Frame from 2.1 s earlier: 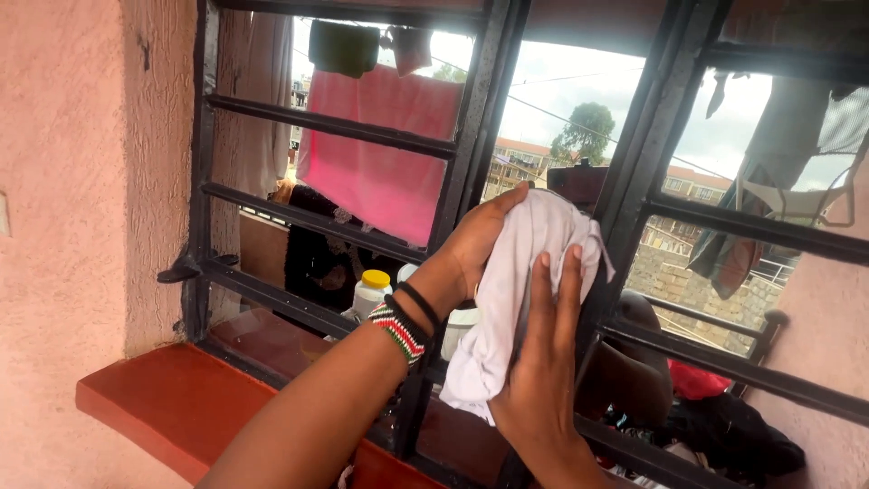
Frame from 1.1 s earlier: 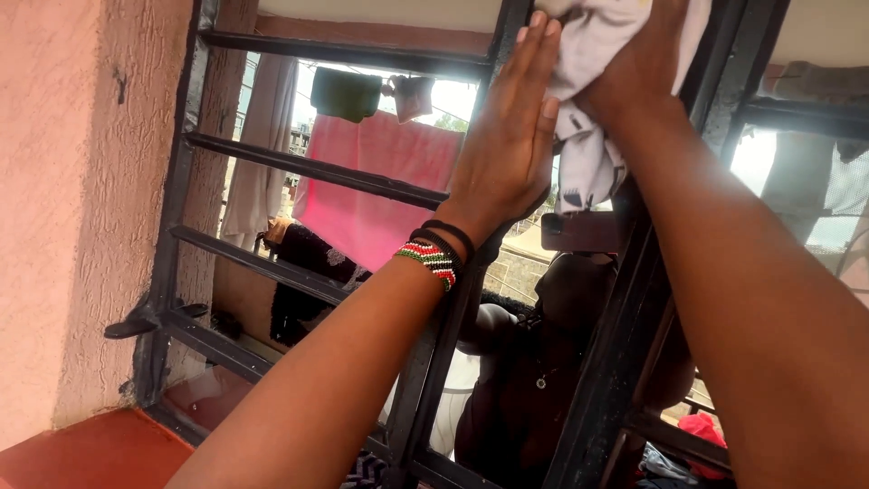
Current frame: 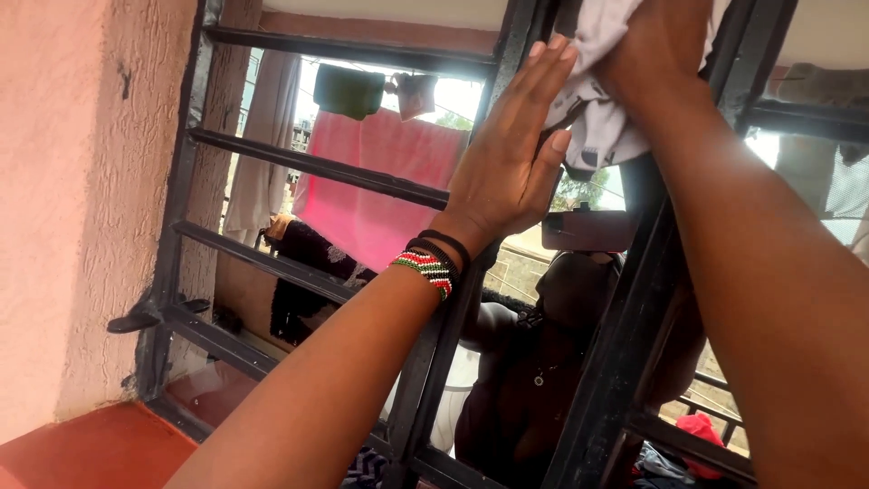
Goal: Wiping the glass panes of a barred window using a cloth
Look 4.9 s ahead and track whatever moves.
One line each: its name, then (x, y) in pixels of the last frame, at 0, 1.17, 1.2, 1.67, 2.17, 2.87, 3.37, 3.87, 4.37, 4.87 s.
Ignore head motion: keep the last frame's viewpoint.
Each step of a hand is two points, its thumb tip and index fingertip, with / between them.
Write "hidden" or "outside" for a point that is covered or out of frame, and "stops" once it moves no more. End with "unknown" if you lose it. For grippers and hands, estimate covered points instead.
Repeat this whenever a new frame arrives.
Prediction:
white cloth: (611, 75) (553, 295) (562, 267) (627, 42) (594, 110) (545, 209) outside outside outside outside
left hand: (565, 128)/(570, 54) (559, 129)/(601, 66) (555, 125)/(596, 61) (510, 155)/(562, 58) (516, 135)/(530, 61) (508, 134)/(504, 84) outside/(498, 442) outside outside outside
right hand: (589, 21)/(606, 38) (565, 301)/(558, 232) (564, 268)/(568, 205) outside unknown

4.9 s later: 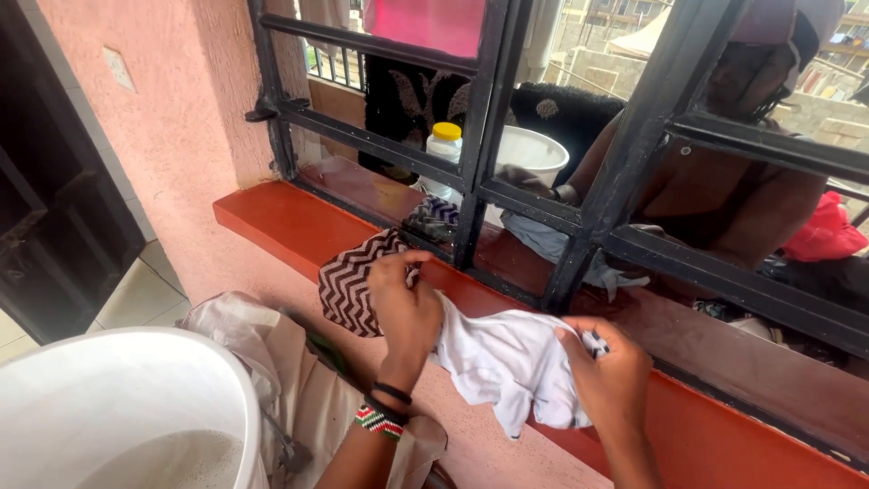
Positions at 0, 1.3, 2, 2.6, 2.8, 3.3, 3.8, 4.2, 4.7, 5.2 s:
white cloth: (509, 364) (487, 249) (490, 246) (489, 252) (488, 254) (483, 270) (479, 273) (481, 272) (498, 271) (516, 259)
left hand: (420, 286)/(433, 262) (532, 256)/(531, 221) (519, 263)/(524, 249) (530, 273)/(499, 228) (526, 272)/(503, 234) (515, 283)/(493, 276) (518, 284)/(494, 281) (506, 286)/(496, 276) (540, 299)/(537, 295) (555, 281)/(555, 263)
right hand: (563, 331)/(563, 329) (541, 279)/(531, 270) (547, 284)/(541, 281) (550, 289)/(545, 287) (551, 289)/(545, 292) (548, 289)/(543, 292) (541, 290)/(536, 294) (521, 294)/(519, 299) (522, 293)/(521, 299) (528, 291)/(526, 296)

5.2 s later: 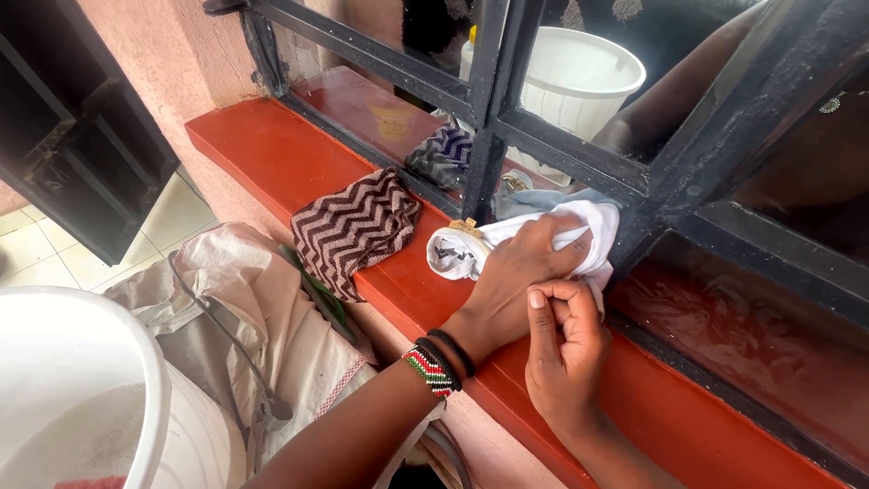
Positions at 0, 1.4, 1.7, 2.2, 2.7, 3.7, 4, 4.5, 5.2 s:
white cloth: (530, 238) (498, 219) (487, 226) (490, 255) (508, 230) (509, 222) (509, 243) (524, 236) (538, 211)
left hand: (583, 278)/(588, 249) (537, 256)/(534, 205) (521, 257)/(502, 214) (531, 283)/(527, 293) (527, 265)/(520, 217) (554, 264)/(560, 220) (553, 295)/(556, 268) (534, 255)/(526, 205) (490, 220)/(508, 217)
right hand: (536, 296)/(532, 300) (536, 286)/(532, 286) (532, 291)/(529, 292) (531, 293)/(530, 300) (523, 304)/(519, 304) (558, 288)/(555, 270) (554, 281)/(562, 244) (598, 195)/(583, 195) (643, 141)/(623, 158)

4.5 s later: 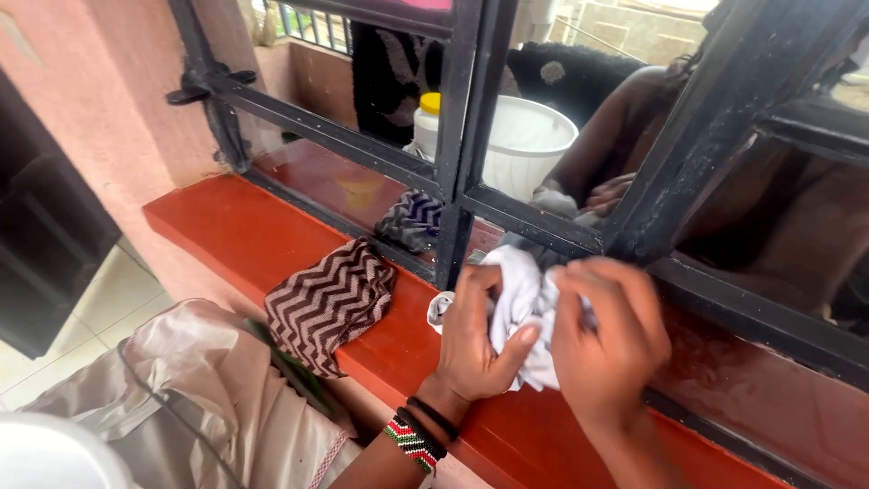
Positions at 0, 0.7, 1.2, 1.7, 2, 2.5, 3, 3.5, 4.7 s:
white cloth: (516, 312) (522, 285) (515, 259) (519, 256) (500, 228) (505, 238) (507, 244) (526, 219) (516, 212)
left hand: (529, 331)/(511, 281) (479, 296)/(495, 290) (463, 298)/(481, 294) (448, 286)/(462, 268) (439, 294)/(452, 280) (448, 288)/(450, 287) (443, 300)/(461, 294) (447, 299)/(462, 301) (453, 299)/(473, 304)
right hand: (575, 272)/(563, 274) (602, 219)/(588, 236) (512, 259)/(562, 229) (499, 264)/(563, 222) (472, 253)/(510, 197) (462, 264)/(519, 201) (474, 270)/(512, 205) (472, 232)/(549, 165) (523, 159)/(493, 123)

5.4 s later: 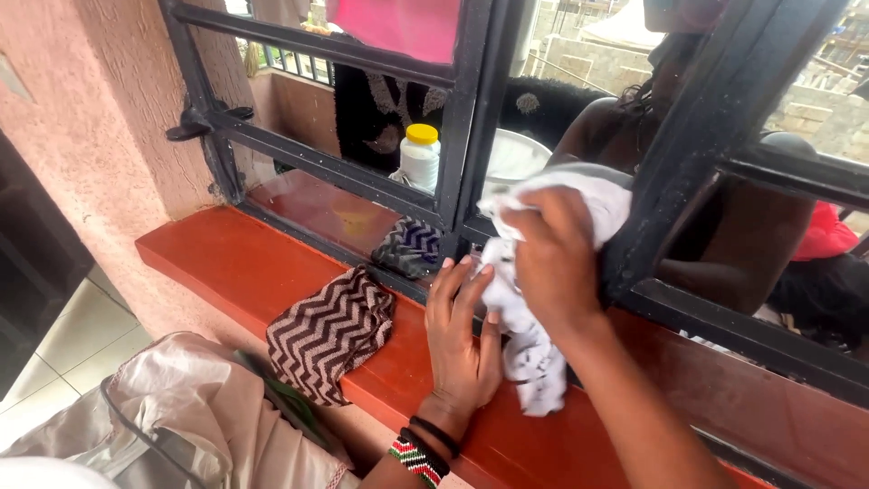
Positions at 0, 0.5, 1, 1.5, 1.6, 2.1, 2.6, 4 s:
white cloth: (536, 265) (537, 223) (564, 179) (498, 247) (494, 261) (505, 283) (512, 340) (515, 217)
left hand: (488, 314)/(488, 272) (490, 311)/(467, 259) (495, 316)/(477, 268) (480, 318)/(457, 284) (478, 316)/(454, 281) (474, 323)/(444, 280) (481, 328)/(486, 314) (506, 250)/(510, 208)
right hand: (541, 227)/(510, 206) (541, 161)/(521, 149) (616, 21)/(608, 8) (492, 147)/(492, 170) (488, 176)/(481, 193) (514, 262)/(507, 236) (581, 354)/(588, 311) (524, 335)/(508, 334)

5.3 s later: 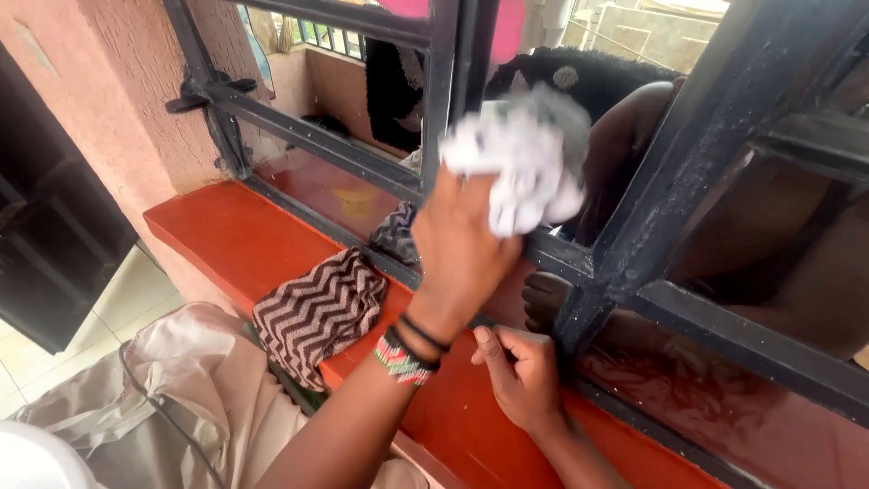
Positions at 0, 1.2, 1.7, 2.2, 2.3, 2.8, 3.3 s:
white cloth: (513, 166) (588, 100) (543, 169) (536, 220) (539, 209) (585, 189) hidden
left hand: (512, 200)/(504, 176) (529, 102)/(502, 109) (523, 205)/(525, 158) (532, 246)/(528, 220) (529, 254)/(529, 204) (557, 225)/(576, 191) (593, 145)/(559, 141)
right hand: (482, 330)/(481, 363) (488, 327)/(485, 362) (488, 326)/(483, 362) (496, 332)/(524, 363) (496, 334)/(511, 363) (490, 332)/(498, 366) (492, 325)/(481, 363)

